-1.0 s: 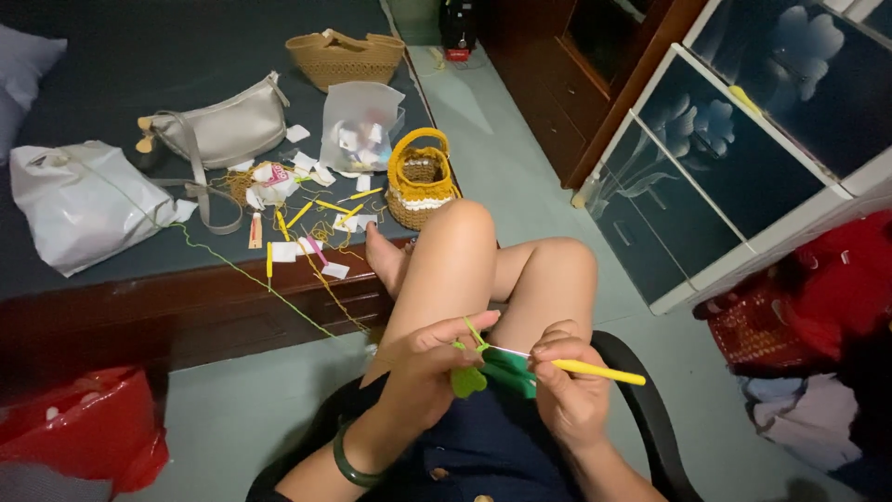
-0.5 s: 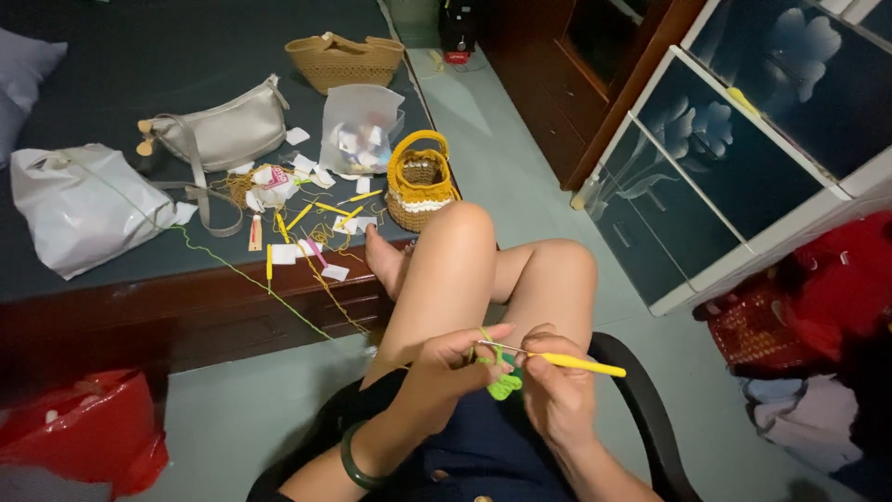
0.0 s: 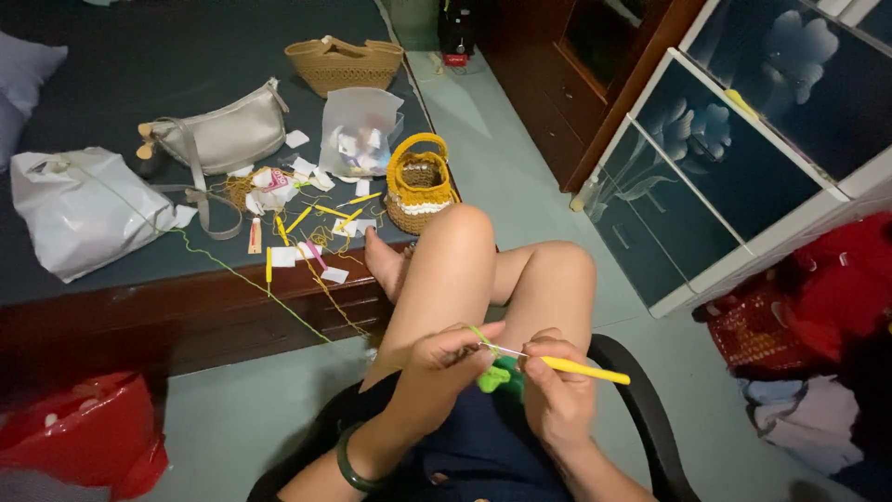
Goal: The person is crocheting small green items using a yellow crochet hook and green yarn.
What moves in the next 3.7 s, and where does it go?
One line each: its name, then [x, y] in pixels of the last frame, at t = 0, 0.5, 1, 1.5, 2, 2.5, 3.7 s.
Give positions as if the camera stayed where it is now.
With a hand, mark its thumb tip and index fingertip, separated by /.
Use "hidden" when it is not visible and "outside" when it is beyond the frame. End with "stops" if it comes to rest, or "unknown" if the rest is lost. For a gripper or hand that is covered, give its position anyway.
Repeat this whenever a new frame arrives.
yellow crochet hook: [563, 364] [555, 393] [569, 372] [572, 364] [549, 385] [555, 337] [550, 333]
small light green crochet piece with yarn: [492, 376] [501, 392] [484, 372] [476, 374] [492, 389] [501, 352] [497, 354]
left hand: [490, 354]/[498, 360] [501, 360]/[493, 311] [484, 347]/[487, 310] [478, 347]/[478, 350] [497, 361]/[504, 315] [483, 334]/[501, 322] [488, 326]/[500, 303]
right hand: [532, 361]/[529, 352] [521, 377]/[524, 368] [537, 364]/[537, 355] [545, 362]/[540, 355] [510, 375]/[515, 364] [532, 338]/[527, 328] [524, 333]/[520, 323]

